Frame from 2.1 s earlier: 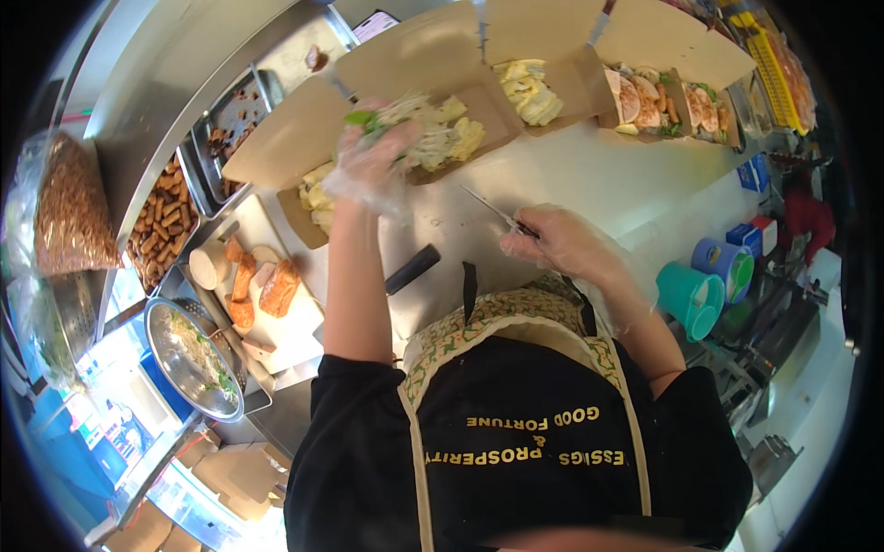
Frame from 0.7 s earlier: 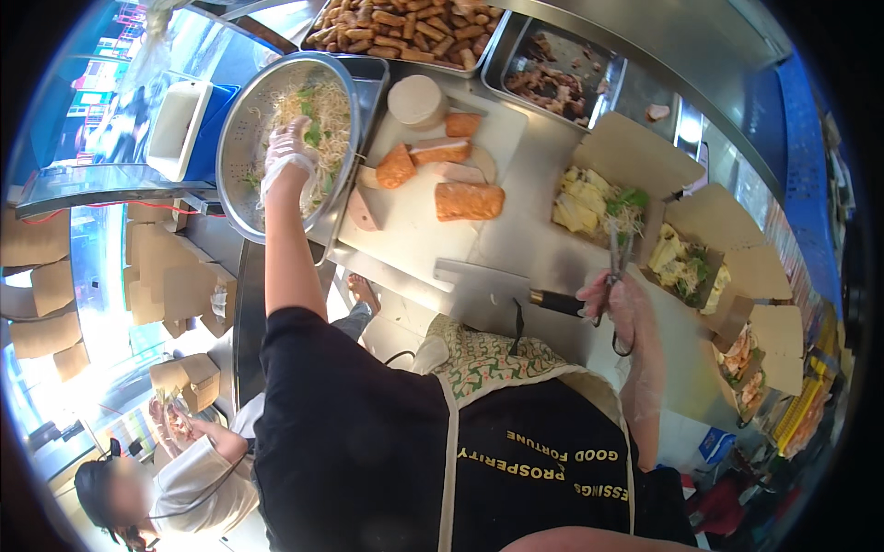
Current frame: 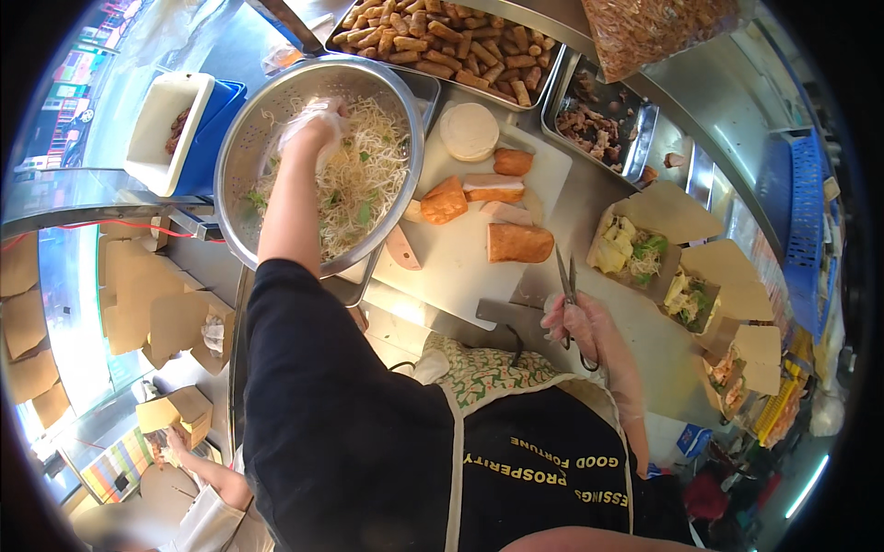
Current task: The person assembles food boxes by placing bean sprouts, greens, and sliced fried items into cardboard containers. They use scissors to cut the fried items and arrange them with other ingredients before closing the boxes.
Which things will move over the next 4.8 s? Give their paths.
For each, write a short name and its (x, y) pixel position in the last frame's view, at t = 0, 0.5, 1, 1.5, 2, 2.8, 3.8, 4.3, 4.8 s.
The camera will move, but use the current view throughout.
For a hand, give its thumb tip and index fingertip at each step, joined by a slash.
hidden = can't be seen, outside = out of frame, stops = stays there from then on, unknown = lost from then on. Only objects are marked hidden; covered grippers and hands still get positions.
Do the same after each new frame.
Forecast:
metal scissors: (573, 306) (565, 307) (599, 339) (673, 381) (691, 404) (715, 382) (720, 365) (713, 366) (667, 366)
handful of bean sprouts and greens: hidden (337, 148) (280, 147) (726, 297) (718, 323) stops
left hand: (346, 130)/(337, 117) (355, 163)/(350, 139) (286, 145)/(279, 134) (686, 286)/(716, 280) (706, 329)/(715, 298) (708, 283)/(709, 275) (702, 284)/(700, 274) (702, 303)/(697, 295) (688, 314)/(692, 299)
right hand: (566, 308)/(558, 313) (557, 305)/(550, 313) (580, 333)/(573, 339) (645, 373)/(636, 378) (671, 392)/(656, 394) (709, 365)/(683, 366) (712, 349)/(690, 352) (712, 352)/(689, 351) (655, 369)/(661, 366)

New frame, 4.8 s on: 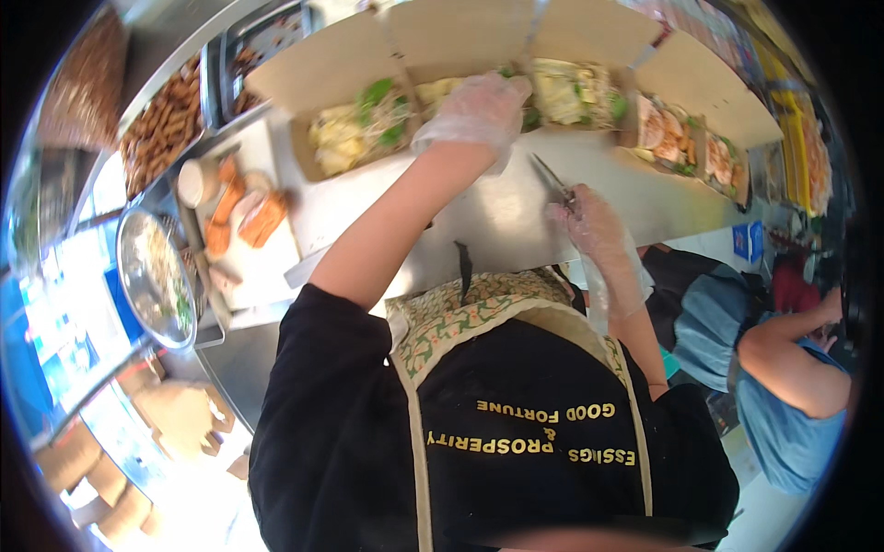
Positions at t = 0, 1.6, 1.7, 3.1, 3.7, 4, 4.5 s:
black-handled cleaver: (308, 268) (263, 219) (255, 220) (288, 252) (295, 258) (290, 260) (302, 268)
orange fried sausage roll: (228, 201) (238, 272) (267, 262) (282, 262) (278, 270) (275, 267) (257, 242)
left hand: (506, 115)/(507, 95) (231, 269)/(219, 262) (270, 266)/(263, 263) (289, 271)/(278, 259) (285, 280)/(276, 270) (292, 280)/(275, 272) (246, 267)/(230, 262)
right hand: (555, 204)/(569, 194) (308, 205)/(312, 197) (296, 206)/(305, 200) (316, 263)/(322, 253) (320, 271)/(323, 265) (296, 266)/(303, 259) (322, 278)/(328, 267)

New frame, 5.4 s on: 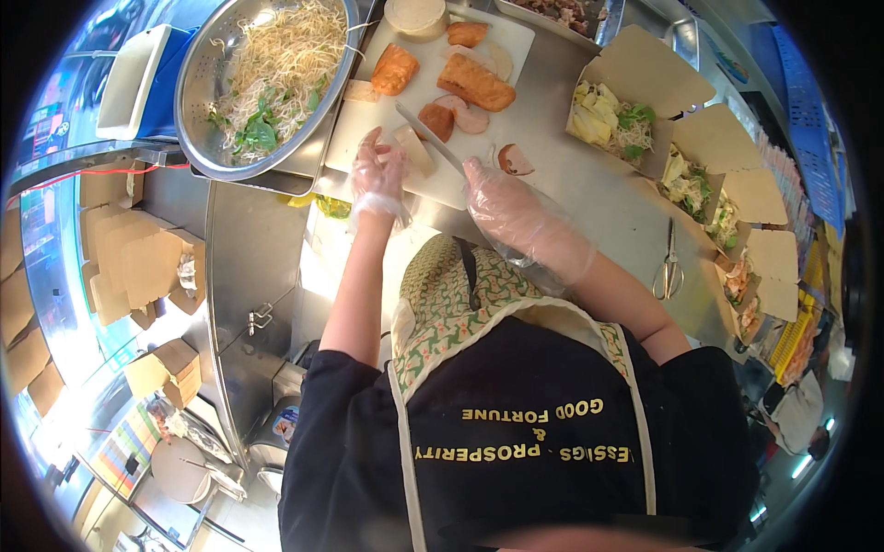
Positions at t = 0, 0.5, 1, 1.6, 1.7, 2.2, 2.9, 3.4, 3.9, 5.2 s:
black-handled cleaver: (435, 142) (439, 160) (434, 152) (465, 193) stops
pale pink sausage wedge: (412, 149) (410, 150) (380, 166) hidden hidden hidden hidden hidden hidden hidden
orange-rimmed sausage slice: (515, 160) (515, 160) (515, 160) (515, 160) (515, 160) (515, 160) (515, 160) (501, 158) (541, 171) (695, 180)
bunch of pale sausage slices: hidden hidden (469, 119) (433, 127) (443, 122) (585, 106) (606, 114) stops
thin pale sausage slice: (468, 55) (468, 55) (468, 55) (468, 55) (468, 55) hidden hidden (478, 55) (591, 85) (684, 171)
left hand: (407, 153)/(384, 130) (416, 149)/(395, 142) (383, 167)/(358, 150) (436, 136)/(413, 125) (447, 128)/(427, 116) (587, 103)/(580, 95) (474, 57)/(471, 51) (466, 59)/(471, 52) (578, 76)/(573, 62) (427, 187)/(427, 158)
right hand: (470, 189)/(472, 178) (474, 199)/(475, 192) (472, 187)/(471, 173) (461, 130)/(458, 120) (462, 134)/(462, 123) (587, 102)/(583, 107) (591, 161)/(590, 150) (497, 155)/(502, 153) (540, 185)/(539, 175) (457, 131)/(448, 116)

